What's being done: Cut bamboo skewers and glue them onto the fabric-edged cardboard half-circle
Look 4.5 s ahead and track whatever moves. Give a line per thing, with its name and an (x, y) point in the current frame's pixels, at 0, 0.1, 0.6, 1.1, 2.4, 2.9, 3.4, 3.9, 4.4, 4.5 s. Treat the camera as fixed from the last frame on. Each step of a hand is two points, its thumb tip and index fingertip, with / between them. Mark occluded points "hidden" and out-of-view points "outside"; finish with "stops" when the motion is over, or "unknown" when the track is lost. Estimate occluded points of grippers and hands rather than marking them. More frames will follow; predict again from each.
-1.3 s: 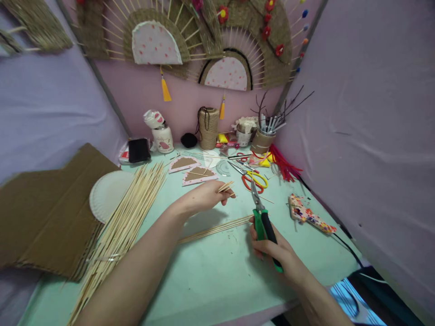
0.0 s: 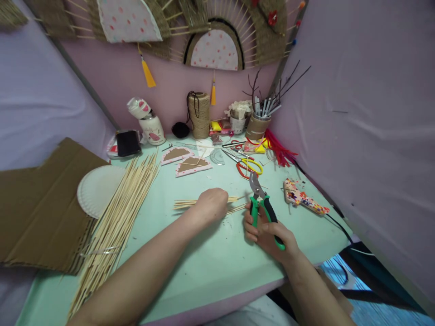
green-handled pruning shears: (261, 205) (262, 205) (244, 215) (242, 213) (241, 212) (241, 212) (241, 216) (264, 203) stops
bundle of cut bamboo skewers: (206, 203) (206, 199) (207, 170) (214, 176) (217, 178) (217, 179) (219, 183) (220, 184) (208, 208) (207, 207)
left hand: (220, 204)/(221, 206) (220, 200)/(220, 202) (217, 180)/(222, 178) (218, 187)/(228, 183) (217, 189)/(228, 187) (217, 190)/(228, 188) (217, 193)/(223, 195) (216, 191)/(220, 194) (228, 211)/(225, 213) (227, 209)/(224, 212)
right hand: (262, 227)/(249, 207) (263, 227)/(249, 206) (247, 241)/(234, 217) (243, 238)/(231, 214) (240, 237)/(233, 222) (241, 239)/(234, 224) (239, 238)/(234, 224) (264, 224)/(253, 206) (267, 224)/(252, 207) (268, 224)/(251, 208)

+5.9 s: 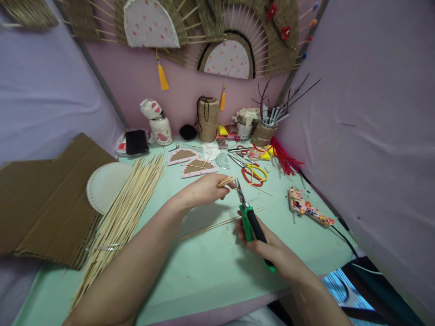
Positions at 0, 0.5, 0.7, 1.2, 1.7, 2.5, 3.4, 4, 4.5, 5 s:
green-handled pruning shears: (248, 217) (248, 218) (249, 219) (257, 212) (270, 213) (262, 218) (249, 219) (249, 220) (250, 223) (265, 213)
bundle of cut bamboo skewers: (224, 182) (224, 182) (225, 183) (225, 186) (212, 212) (221, 177) (227, 185) (228, 186) (230, 188) (229, 190)
left hand: (226, 192)/(235, 191) (226, 192)/(235, 191) (227, 192)/(236, 192) (225, 190)/(231, 194) (232, 214)/(230, 216) (225, 186)/(225, 186) (228, 193)/(234, 191) (229, 194)/(232, 195) (231, 196)/(235, 196) (224, 194)/(227, 199)
right hand: (249, 244)/(240, 227) (247, 243)/(240, 226) (248, 243)/(240, 223) (254, 233)/(247, 217) (274, 239)/(257, 216) (266, 245)/(250, 218) (249, 244)/(240, 227) (249, 244)/(243, 229) (248, 248)/(244, 233) (260, 234)/(253, 216)

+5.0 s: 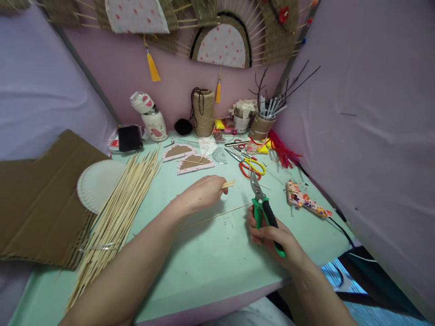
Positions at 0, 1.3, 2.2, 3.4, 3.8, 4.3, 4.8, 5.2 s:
green-handled pruning shears: (262, 207) (246, 216) (244, 215) (243, 215) (243, 215) (251, 209) (245, 195) (227, 184)
bundle of cut bamboo skewers: (226, 185) (216, 170) (222, 178) (221, 178) (222, 179) (224, 180) (156, 149) (156, 154)
left hand: (220, 190)/(223, 194) (222, 182)/(224, 181) (225, 190)/(229, 190) (224, 190)/(227, 192) (224, 190)/(225, 193) (226, 191)/(227, 193) (166, 120)/(169, 130) (154, 113)/(155, 129)
right hand: (257, 228)/(250, 210) (248, 244)/(237, 221) (245, 240)/(236, 221) (245, 242)/(234, 221) (244, 242)/(236, 226) (245, 230)/(243, 218) (245, 213)/(242, 190) (228, 198)/(232, 178)

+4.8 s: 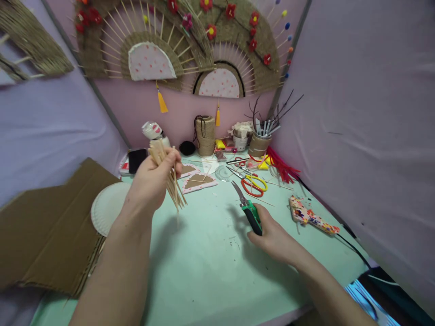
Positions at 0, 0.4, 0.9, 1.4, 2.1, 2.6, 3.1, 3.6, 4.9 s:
green-handled pruning shears: (250, 213) (231, 202) (231, 205) (243, 225) stops
bundle of cut bamboo skewers: (168, 174) (167, 177) (197, 192) (194, 195) (205, 196) (204, 202) (209, 203) (210, 209) (211, 211)
left hand: (177, 150)/(179, 157) (166, 144)/(166, 156) (208, 177)/(208, 188) (210, 205)/(205, 210) (211, 211)/(215, 205) (214, 215)/(215, 214) (216, 219)/(217, 220) (217, 219)/(220, 216) (218, 223)/(222, 220)
right hand: (251, 232)/(246, 207) (233, 216)/(236, 195) (222, 210)/(226, 186) (188, 205)/(180, 204) (196, 200)/(193, 201) (194, 205)/(188, 196) (195, 208)/(191, 198) (203, 204)/(196, 200) (203, 207)/(197, 202)

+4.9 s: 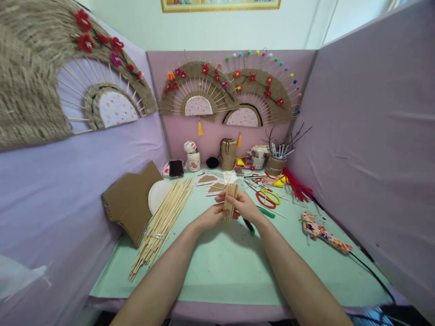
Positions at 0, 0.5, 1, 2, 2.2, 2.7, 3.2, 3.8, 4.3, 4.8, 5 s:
right hand: (225, 195)/(220, 194) (225, 195)/(219, 195) (224, 197)/(218, 195) (225, 195)/(218, 188) (226, 195)/(219, 191) (227, 197)/(219, 191) (231, 197)/(227, 197) (231, 197)/(228, 196) (232, 196)/(230, 195) stops

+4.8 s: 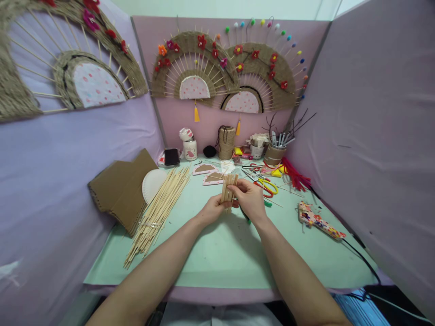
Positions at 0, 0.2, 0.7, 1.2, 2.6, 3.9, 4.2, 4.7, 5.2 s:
bundle of cut bamboo skewers: (228, 190) (228, 191) (229, 191) (230, 191) (240, 188) (232, 190) (231, 191) (228, 193) (227, 192)
small bunch of cut bamboo skewers: hidden hidden hidden hidden (209, 193) (201, 197) stops
left hand: (234, 202)/(236, 201) (234, 203)/(237, 201) (235, 203)/(236, 205) (234, 202)/(236, 197) (212, 193)/(210, 188) (234, 203)/(235, 205) (234, 206)/(237, 205) stops
right hand: (230, 186)/(229, 185) (230, 185)/(229, 186) (229, 186)/(226, 183) (230, 185)/(230, 188) (241, 175)/(241, 177) (230, 184)/(227, 177) (228, 185)/(224, 183) (225, 186)/(221, 184) (225, 185)/(220, 184)

